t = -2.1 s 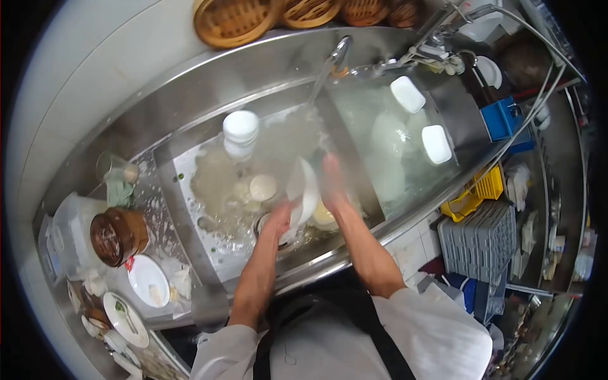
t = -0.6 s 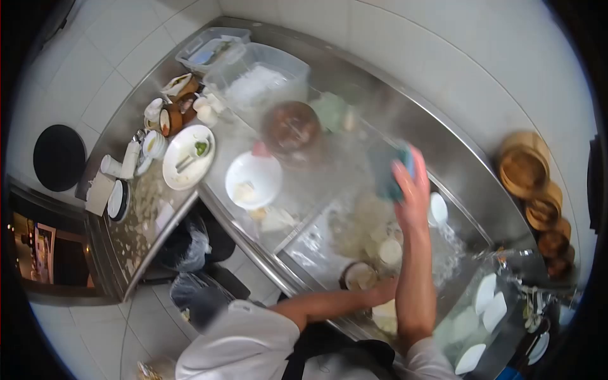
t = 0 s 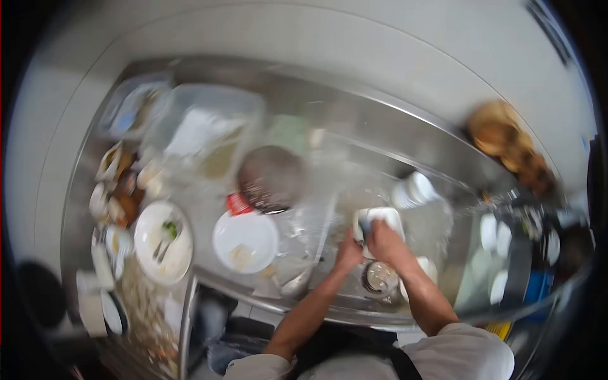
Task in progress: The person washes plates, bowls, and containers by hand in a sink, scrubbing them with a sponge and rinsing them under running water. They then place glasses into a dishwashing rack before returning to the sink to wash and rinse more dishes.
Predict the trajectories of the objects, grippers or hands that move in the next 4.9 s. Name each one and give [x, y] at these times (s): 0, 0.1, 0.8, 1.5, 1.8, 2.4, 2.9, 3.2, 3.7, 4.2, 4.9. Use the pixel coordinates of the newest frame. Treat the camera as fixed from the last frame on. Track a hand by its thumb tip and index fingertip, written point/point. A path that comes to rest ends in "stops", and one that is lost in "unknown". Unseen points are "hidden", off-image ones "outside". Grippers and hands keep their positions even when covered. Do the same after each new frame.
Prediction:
blue-green sponge: [366, 227] [375, 228] [430, 230] [460, 231] [475, 224] [450, 244] [426, 260] [450, 258] [456, 260] [461, 261] hidden
white square bowl: [379, 229] [391, 240] [497, 232] [484, 228] [484, 228] [484, 228] hidden hidden hidden hidden hidden
white square bowl: [421, 276] [421, 276] [421, 276] [466, 238] [455, 237] [522, 237] [524, 272] stops
round white plate: hidden hidden [427, 283] [427, 283] [427, 283] [427, 283] [426, 248] [415, 252] [458, 250] [438, 257] [321, 260]
left hand: [366, 240]/[360, 229] [381, 245]/[379, 232] [493, 209]/[491, 203] [446, 239]/[449, 224] [431, 234]/[428, 231] [421, 270]/[420, 262] [412, 260]/[413, 247] [405, 253]/[400, 244] [448, 251]/[440, 247] [426, 253]/[425, 251] [317, 284]/[315, 267]
right hand: [375, 223]/[378, 206] [408, 235]/[411, 229] [502, 247]/[503, 245] [461, 231]/[460, 230] [475, 224]/[470, 220] [487, 246]/[489, 249] [426, 259]/[427, 252] [450, 257]/[448, 249] [467, 258]/[462, 252] [475, 244]/[459, 241] [221, 157]/[215, 146]

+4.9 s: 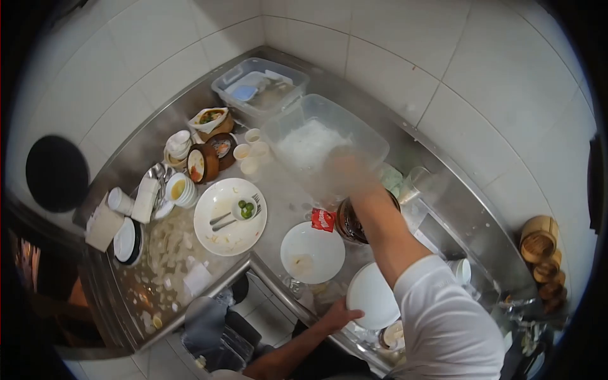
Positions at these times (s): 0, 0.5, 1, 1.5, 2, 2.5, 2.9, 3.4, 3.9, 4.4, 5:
round white plate: [374, 296] [418, 294] [461, 327] [468, 336] [453, 326] [438, 331] [449, 329] [450, 338] [409, 325] [486, 307] [487, 337]
round white plate: hidden hidden hidden [429, 324] [430, 330] [430, 337] [430, 342] hidden hidden hidden [487, 314]
left hand: [362, 314]/[364, 300] [407, 301]/[410, 293] [458, 321]/[452, 313] [430, 318]/[424, 311] [443, 328]/[445, 318] [431, 328]/[426, 323] [442, 318]/[432, 314] [451, 326]/[447, 326] [404, 316]/[402, 308] [480, 314]/[476, 304] [480, 317]/[481, 311]
right hand: [332, 175]/[328, 163] [432, 288]/[433, 284] [481, 343]/[471, 333] [478, 344]/[477, 340] [470, 319]/[476, 315] [477, 331]/[470, 328] [465, 336]/[467, 329] [485, 337]/[473, 329] [406, 213]/[419, 185] [500, 303]/[505, 299] [481, 346]/[479, 342]

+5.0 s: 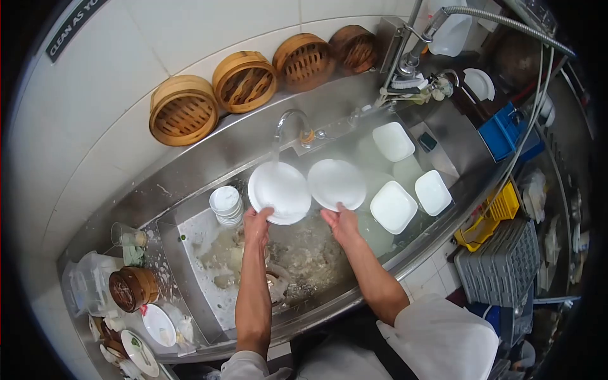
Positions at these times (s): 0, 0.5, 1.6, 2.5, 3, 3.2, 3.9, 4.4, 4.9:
small white square bowl: [393, 142] [393, 142] [393, 142] [393, 142] [393, 142] [393, 142] [393, 142] [395, 157] [377, 171]
round white plate: [336, 184] [350, 166] [350, 166] [348, 169] [333, 175] [342, 179] [503, 109] [489, 82] [480, 83]
left hand: [271, 210]/[269, 201] [266, 198]/[266, 198] [272, 204]/[270, 199] [331, 181]/[333, 185] [339, 194]/[333, 194] [324, 191]/[331, 185] [363, 162]/[352, 166] [392, 166]/[385, 165] [382, 183]/[381, 185]
right hand: [338, 203]/[336, 200] [285, 182]/[290, 172] [302, 195]/[305, 194] [357, 167]/[369, 164] [350, 171]/[352, 164] [358, 177]/[360, 167] [512, 113]/[515, 113] [496, 81]/[502, 74] [488, 80]/[492, 74]

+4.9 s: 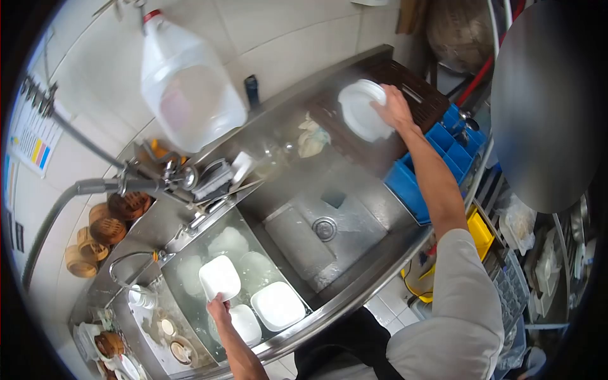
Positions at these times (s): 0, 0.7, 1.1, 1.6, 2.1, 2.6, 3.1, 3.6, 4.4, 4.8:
white square bowl: [243, 326] [243, 326] [243, 326] [243, 326] [243, 326] [223, 325] [230, 313] hidden hidden hidden
small white square bowl: [219, 278] [198, 266] [198, 266] [198, 266] [198, 266] [198, 266] [197, 271] [202, 272] [222, 305] [219, 303]
white square bowl: [277, 306] [277, 306] [277, 306] [277, 306] [277, 306] [285, 275] [270, 291] [258, 303] [269, 310] [222, 303]
round white plate: [366, 111] [368, 107] [380, 92] [364, 117] stops
left hand: [220, 293]/[222, 293] [353, 175]/[325, 162] [377, 139]/[348, 134] [371, 150]/[348, 142] [259, 303]/[252, 304] [220, 327]/[193, 313] [190, 277]/[183, 281] [191, 278]/[181, 275] [209, 308]/[204, 306] [201, 302]/[200, 298]
right hand: [375, 102]/[384, 85] [379, 101]/[387, 86] [390, 76]/[395, 64] [371, 115]/[380, 92] [265, 299]/[251, 284] [276, 268]/[277, 250] [263, 268]/[267, 268] [258, 273]/[257, 266] [274, 304]/[279, 297] [230, 293]/[229, 286]

